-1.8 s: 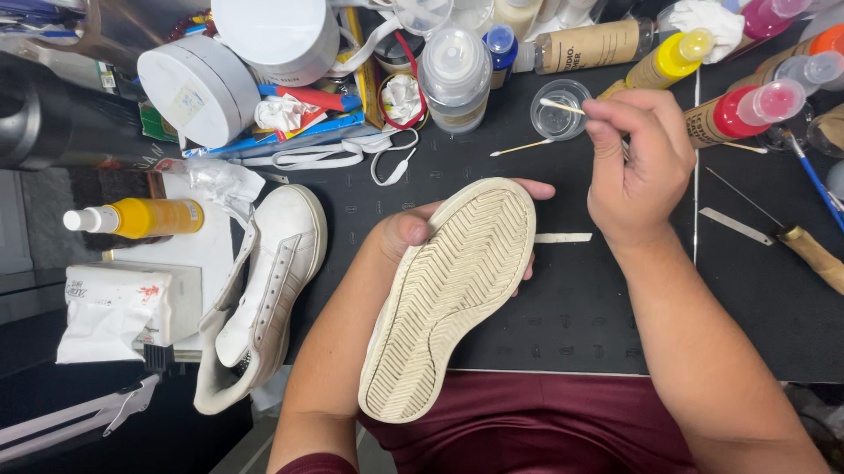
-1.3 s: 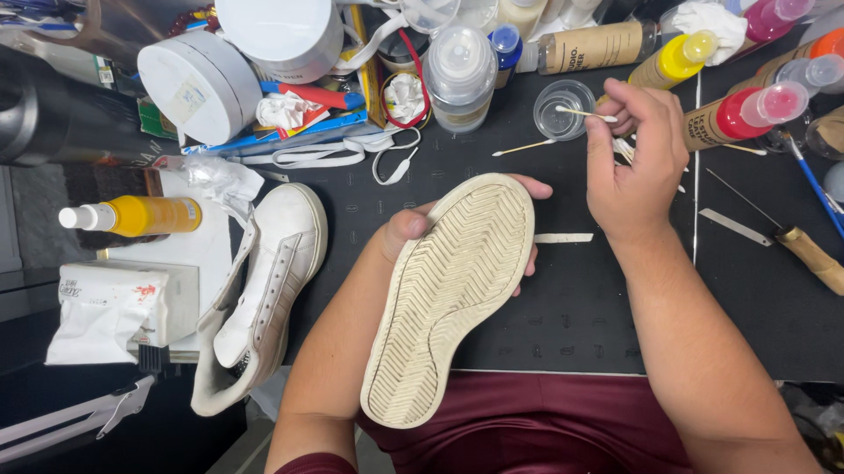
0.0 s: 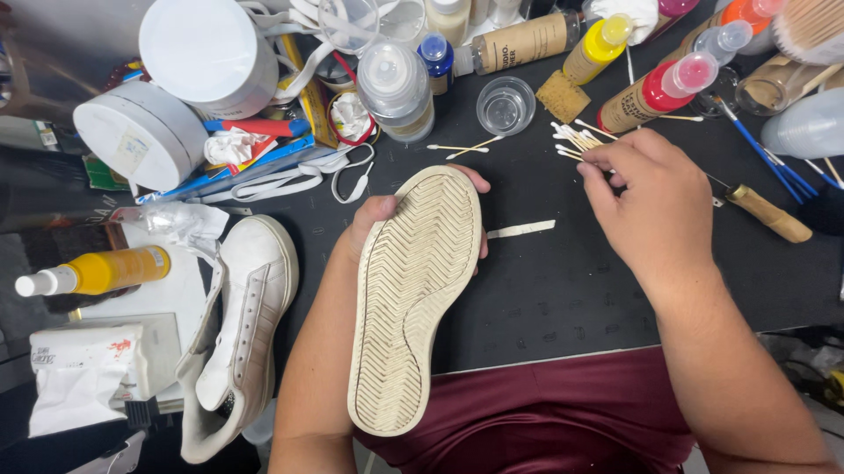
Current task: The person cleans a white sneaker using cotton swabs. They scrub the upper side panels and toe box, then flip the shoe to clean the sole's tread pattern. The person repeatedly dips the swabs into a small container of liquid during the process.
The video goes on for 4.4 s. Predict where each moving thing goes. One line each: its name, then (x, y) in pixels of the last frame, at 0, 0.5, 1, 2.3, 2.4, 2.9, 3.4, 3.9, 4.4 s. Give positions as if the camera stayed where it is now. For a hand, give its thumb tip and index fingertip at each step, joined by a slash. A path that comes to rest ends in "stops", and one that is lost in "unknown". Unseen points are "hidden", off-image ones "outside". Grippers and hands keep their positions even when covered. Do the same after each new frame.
white sneaker with cream herringbone sole: (413, 298) (414, 298) (413, 299) (408, 294) (408, 297) (413, 277) (407, 276) (417, 274) (414, 273)
wooden cotton swab: hidden hidden (573, 153) (536, 123) (540, 157) (495, 400) (487, 434) (573, 322) (616, 175)
left hand: (386, 202)/(488, 193) (386, 201)/(490, 194) (380, 205)/(486, 192) (368, 188)/(465, 181) (368, 183)/(467, 182) (358, 172)/(448, 165) (343, 174)/(430, 158) (348, 168)/(443, 149) (349, 163)/(441, 141)
right hand: (581, 170)/(585, 155) (601, 168)/(603, 163) (602, 156)/(605, 153) (533, 125)/(539, 120) (541, 158)/(550, 152) (491, 402)/(498, 390) (478, 428)/(489, 428) (572, 321)/(588, 321) (619, 189)/(629, 198)

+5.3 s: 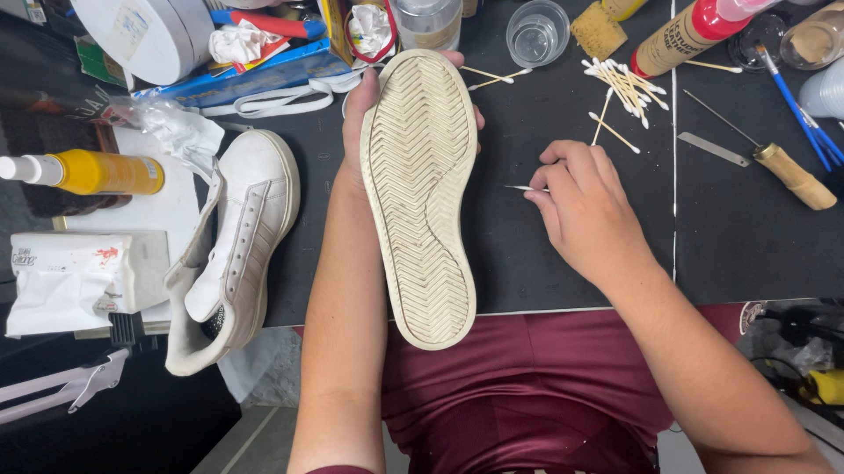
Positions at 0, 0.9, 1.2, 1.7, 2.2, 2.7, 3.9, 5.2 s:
white sneaker with cream herringbone sole: (419, 198) (426, 194) (426, 193) (429, 195) (427, 195) (429, 194) (437, 196) (437, 195)
small blade wrapped in white tape: (533, 188) hidden hidden hidden hidden (523, 303) (527, 292) (520, 285)
left hand: (365, 64)/(463, 58) (364, 74)/(447, 60) (366, 74)/(446, 61) (371, 82)/(450, 62) (373, 83)/(451, 61) (376, 83)/(454, 61) (379, 82)/(445, 62) (376, 82)/(445, 61)
right hand: (531, 200)/(540, 188) (496, 327)/(477, 306) (497, 325)/(474, 305) (501, 326)/(478, 300) (525, 287)/(510, 268) (508, 317)/(508, 298) (519, 305)/(513, 280) (515, 288)/(508, 271)

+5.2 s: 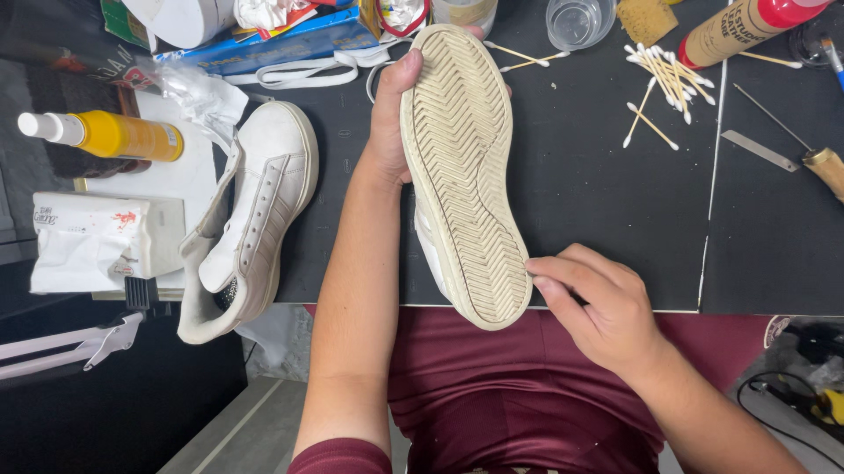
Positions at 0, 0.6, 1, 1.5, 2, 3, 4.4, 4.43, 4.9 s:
wooden cotton swab: (653, 126) (653, 126) (653, 126) (653, 126) (653, 126) (653, 126) (653, 126) (653, 126) (649, 102)
small blade wrapped in white tape: (541, 275) (541, 272) (561, 260) (555, 275) (559, 263) (567, 238) (719, 182) (719, 183) hidden
right hand: (538, 278)/(532, 260) (551, 279)/(539, 264) (567, 269)/(555, 252) (539, 281)/(529, 262) (536, 275)/(528, 262) (555, 244)/(547, 231) (680, 164)/(686, 152) (672, 158)/(679, 146) (648, 115)/(661, 113)

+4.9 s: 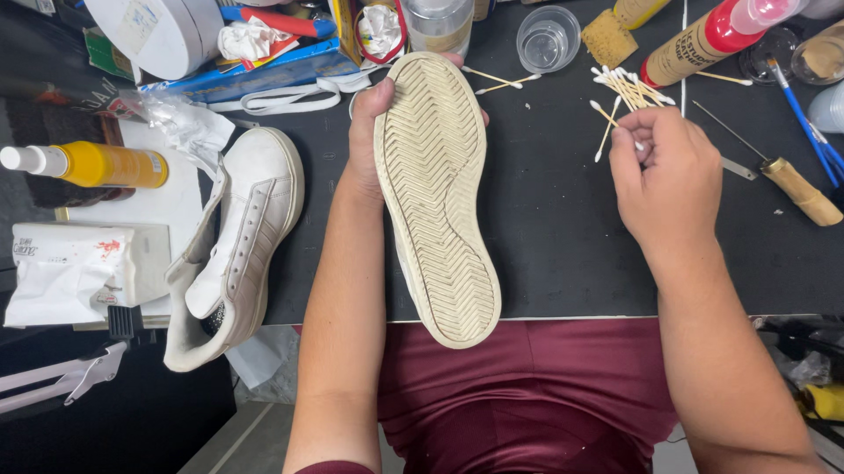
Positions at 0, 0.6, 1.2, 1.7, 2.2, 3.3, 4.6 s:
white sneaker with cream herringbone sole: (435, 199) (430, 203) (414, 193) (416, 195) (416, 196) (421, 191) (424, 190)
wooden cotton swab: (616, 124) (559, 44) (536, 281) (533, 295) (524, 295) (515, 276) (539, 278)
left hand: (384, 81)/(461, 60) (373, 82)/(449, 65) (322, 98)/(397, 58) (323, 102)/(397, 59) (326, 102)/(397, 62) (336, 102)/(395, 59) (338, 102)/(394, 57)
right hand: (616, 136)/(627, 133) (581, 55)/(580, 48) (550, 282)/(558, 268) (540, 299)/(558, 291) (525, 298)/(542, 292) (519, 289)/(520, 274) (533, 287)/(533, 272)

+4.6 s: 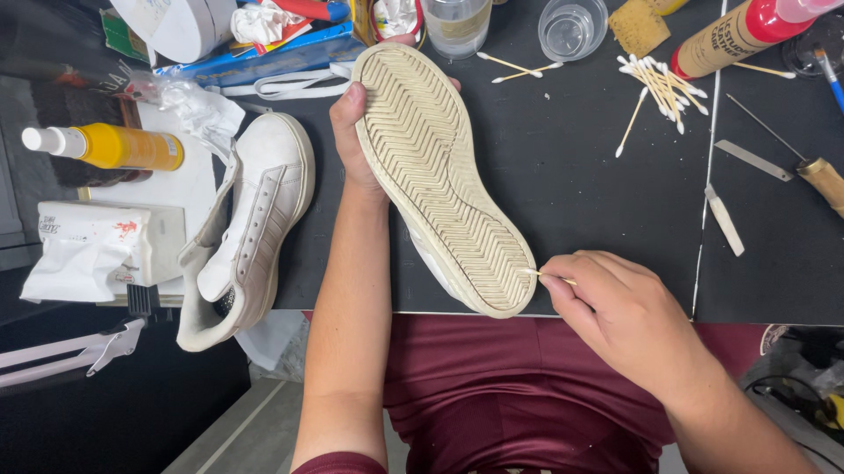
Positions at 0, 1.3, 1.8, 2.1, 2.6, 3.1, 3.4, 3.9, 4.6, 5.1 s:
wooden cotton swab: (555, 278) (513, 283) (506, 295) (519, 279) (499, 279) (498, 293) (494, 290) stops
left hand: (351, 88)/(411, 38) (353, 90)/(418, 41) (362, 88)/(420, 41) (360, 88)/(421, 36) (433, 188)/(355, 108) (440, 186)/(371, 107) (444, 187)/(383, 114) (442, 185)/(389, 110) (447, 181)/(399, 114) (445, 181)/(394, 107)
right hand: (549, 286)/(549, 270) (524, 290)/(516, 275) (516, 304)/(510, 290) (528, 288)/(523, 271) (506, 290)/(502, 273) (512, 307)/(500, 286) (502, 306)/(496, 287) (508, 308)/(504, 291) (499, 304)/(495, 287) (505, 300)/(505, 290)

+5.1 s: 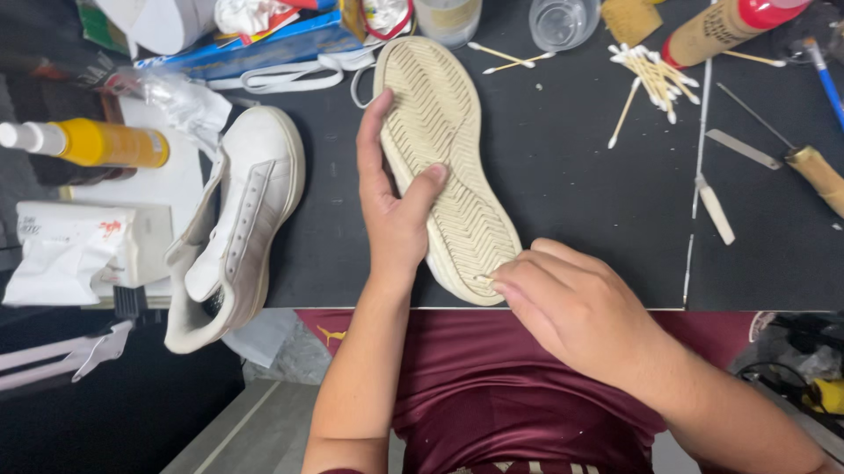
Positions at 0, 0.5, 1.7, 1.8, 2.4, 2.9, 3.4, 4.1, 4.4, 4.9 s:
white sneaker with cream herringbone sole: (443, 171) (446, 169) (441, 169) (441, 169) (446, 169) (437, 172) (434, 169) (441, 196) (436, 218) (441, 180)
wooden cotton swab: (492, 279) (623, 87) (519, 70) stops
wooden cotton swab: (624, 113) hidden (636, 107) (635, 111) outside (605, 25) (544, 282) (523, 306) (508, 317) (499, 297)
left hand: (441, 172)/(388, 95) (441, 168)/(387, 90) (427, 173)/(385, 102) (428, 173)/(385, 105) (429, 173)/(386, 99) (419, 177)/(378, 104) (415, 174)/(377, 107) (427, 190)/(390, 120) (420, 207)/(387, 147) (420, 169)/(382, 99)
right hand: (504, 294)/(504, 284) (602, 98)/(605, 94) (650, 128)/(659, 78) (648, 129)/(656, 78) (625, 3)/(633, 1) (597, 25)/(608, 21) (549, 292)/(544, 280) (517, 317)/(515, 301) (507, 329)/(502, 309) (507, 308)/(505, 292)

